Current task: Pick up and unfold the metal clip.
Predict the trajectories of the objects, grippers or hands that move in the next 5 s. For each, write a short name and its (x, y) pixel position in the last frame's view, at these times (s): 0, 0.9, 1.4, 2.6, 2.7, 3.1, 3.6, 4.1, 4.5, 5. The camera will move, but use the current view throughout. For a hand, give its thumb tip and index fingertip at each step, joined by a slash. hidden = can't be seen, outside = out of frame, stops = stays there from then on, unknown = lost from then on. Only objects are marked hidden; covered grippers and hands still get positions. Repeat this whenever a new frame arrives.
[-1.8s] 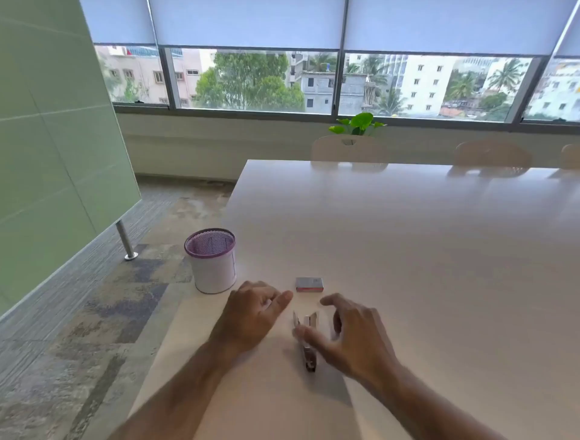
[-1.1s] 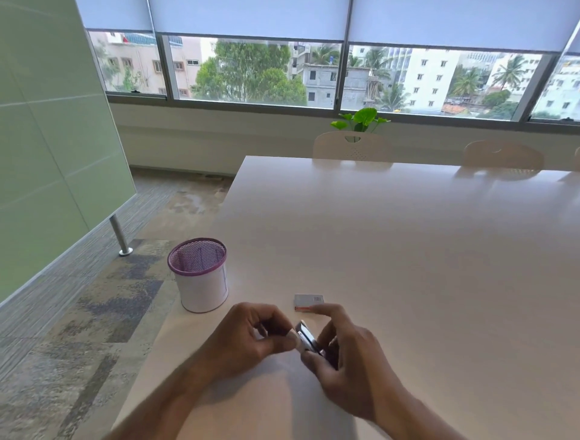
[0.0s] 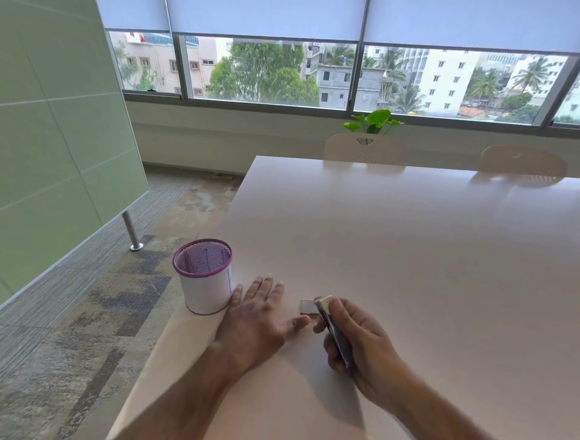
metal stapler (folding clip): (336, 332) (348, 332) (347, 334) (344, 338) (344, 338) (347, 335) (342, 334) (333, 325) (328, 333) (335, 327)
left hand: (306, 315)/(281, 277) (308, 319)/(281, 276) (308, 319)/(281, 275) (307, 319)/(281, 276) (307, 319)/(281, 275) (307, 318)/(281, 275) (307, 315)/(281, 277) (314, 282)/(322, 284) (325, 286)/(345, 303) (324, 293)/(346, 308)
right hand: (327, 302)/(319, 320) (349, 290)/(320, 317) (346, 291)/(323, 320) (343, 295)/(319, 323) (345, 293)/(319, 323) (355, 292)/(313, 312) (343, 299)/(309, 309) (317, 327)/(324, 316) (313, 314)/(320, 312) (326, 323)/(321, 322)

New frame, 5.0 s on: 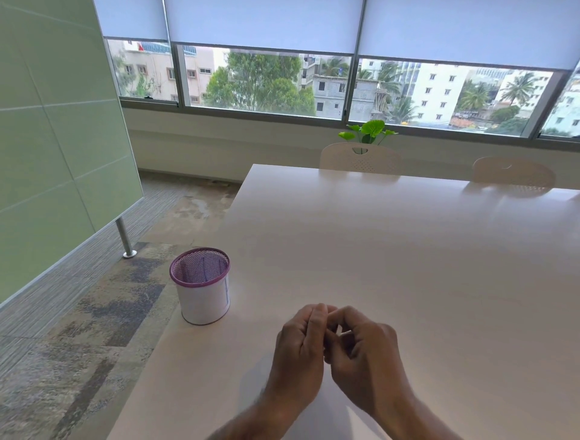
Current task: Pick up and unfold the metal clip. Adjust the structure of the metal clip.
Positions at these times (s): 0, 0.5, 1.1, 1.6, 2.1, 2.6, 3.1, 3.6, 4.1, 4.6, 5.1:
metal stapler (folding clip): (333, 337) (333, 340) (319, 344) (306, 322) (337, 302) (365, 346) (353, 369) (356, 378) (359, 382) stops
left hand: (322, 303)/(344, 318) (309, 306)/(337, 324) (289, 294)/(319, 306) (255, 286)/(282, 281) (291, 307)/(308, 305) (343, 343)/(341, 322) (320, 339)/(323, 317) (321, 351)/(322, 333) (321, 355)/(322, 338) stops
right hand: (324, 334)/(319, 333) (323, 335)/(319, 333) (324, 328)/(326, 329) (347, 306)/(346, 299) (389, 290)/(390, 281) (354, 301)/(341, 306) (320, 333)/(314, 348) (313, 341)/(311, 362) (317, 348)/(315, 366) (325, 360)/(317, 372) (336, 370)/(314, 373)

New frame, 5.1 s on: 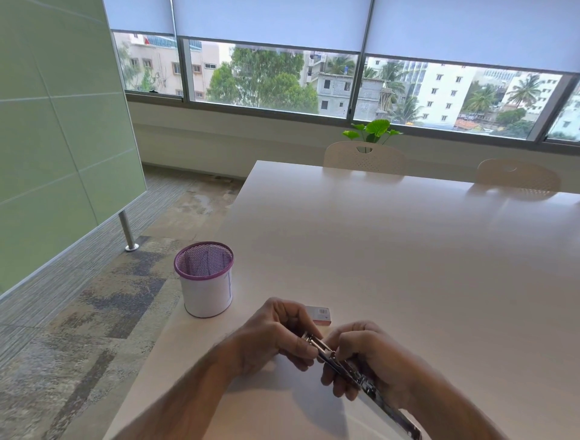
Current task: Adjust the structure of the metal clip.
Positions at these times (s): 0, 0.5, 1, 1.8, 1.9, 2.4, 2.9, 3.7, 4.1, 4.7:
metal stapler (folding clip): (360, 380) (353, 359) (362, 356) (350, 373) (350, 373) (348, 349) (308, 327) (304, 321) (336, 347) (300, 319)
left hand: (319, 352)/(321, 336) (305, 340)/(308, 324) (313, 329)/(309, 326) (319, 354)/(315, 351) (319, 353)/(315, 351) (268, 273)/(294, 280) (273, 306)/(314, 293) (276, 300)/(317, 289) (272, 293)/(314, 295) (274, 303)/(315, 291)
right hand: (338, 365)/(315, 368) (360, 358)/(346, 353) (349, 347)/(344, 345) (332, 360)/(332, 361) (333, 359)/(332, 361) (335, 350)/(334, 329) (309, 378)/(313, 339) (309, 367)/(309, 337) (317, 349)/(319, 331) (305, 347)/(298, 333)

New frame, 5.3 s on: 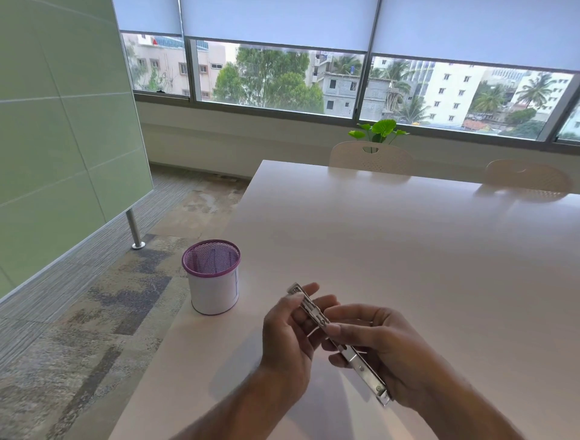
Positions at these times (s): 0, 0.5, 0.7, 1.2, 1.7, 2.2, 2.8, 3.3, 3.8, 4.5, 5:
metal stapler (folding clip): (341, 344) (340, 345) (340, 344) (305, 314) (304, 310) (315, 297) (343, 335) (340, 341) (341, 341) (340, 342) (300, 317)
left hand: (296, 295)/(319, 289) (309, 314)/(322, 290) (312, 312)/(322, 290) (282, 302)/(322, 291) (283, 301)/(326, 290) (292, 304)/(327, 293) (299, 290)/(324, 291) (323, 321)/(323, 287) (320, 317)/(317, 280) (305, 298)/(318, 284) (277, 300)/(318, 283)
right hand: (326, 338)/(320, 324) (325, 342)/(319, 325) (322, 343)/(318, 323) (321, 354)/(306, 321) (329, 344)/(306, 319) (329, 328)/(320, 304) (331, 333)/(323, 309) (324, 342)/(316, 317) (324, 342)/(316, 316) (318, 350)/(316, 315) (320, 352)/(304, 321)

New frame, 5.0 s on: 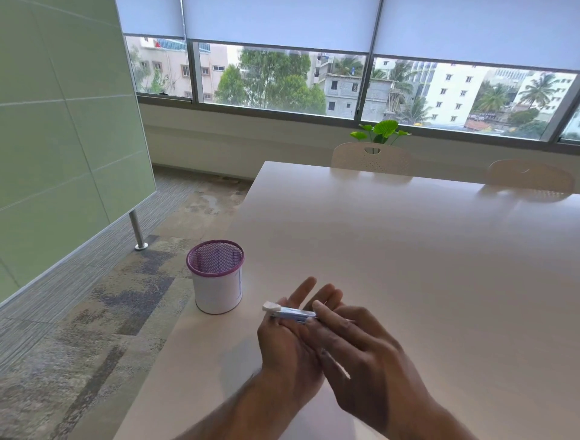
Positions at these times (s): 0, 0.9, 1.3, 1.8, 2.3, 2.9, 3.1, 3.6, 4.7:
metal stapler (folding clip): (304, 316) (337, 343) (336, 354) (350, 365) (350, 367) (352, 368) (352, 370) (352, 374) (353, 365)
left hand: (280, 299)/(321, 283) (280, 285)/(320, 287) (300, 285)/(319, 292) (328, 294)/(345, 306) (324, 293)/(343, 307) (326, 295)/(344, 309) (327, 296)/(346, 311) (329, 300)/(347, 314) (314, 296)/(335, 309)
right hand: (323, 350)/(308, 320) (324, 346)/(316, 322) (330, 344)/(323, 328) (340, 308)/(342, 317) (348, 339)/(336, 331) (346, 339)/(334, 328) (351, 341)/(328, 334) (354, 348)/(329, 344) (375, 301)/(377, 298)

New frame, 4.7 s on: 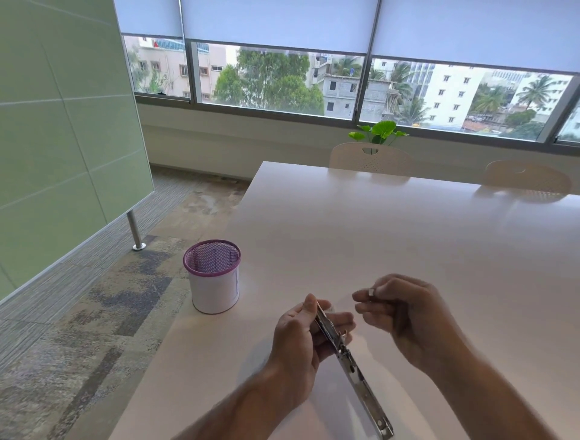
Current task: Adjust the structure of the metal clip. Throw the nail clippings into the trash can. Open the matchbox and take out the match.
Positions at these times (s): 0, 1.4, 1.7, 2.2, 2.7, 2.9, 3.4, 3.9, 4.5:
metal stapler (folding clip): (349, 365) (328, 362) (329, 367) (338, 371) stops
small strip of staples: (372, 293) (334, 352) (334, 358) hidden hidden hidden hidden hidden hidden
left hand: (310, 296)/(331, 308) (301, 303)/(294, 290) (305, 314)/(291, 284) (302, 311)/(290, 285) (300, 313)/(291, 290) (297, 315)/(291, 297) (302, 313)/(291, 285) (303, 315)/(298, 277) (325, 320)/(310, 288)
right hand: (371, 301)/(372, 297) (324, 375)/(321, 352) (323, 378)/(323, 357) (322, 321)/(315, 320) (233, 238)/(223, 244) (231, 246)/(213, 249) (268, 238)/(263, 234) (327, 328)/(327, 288) (326, 324)/(325, 291)

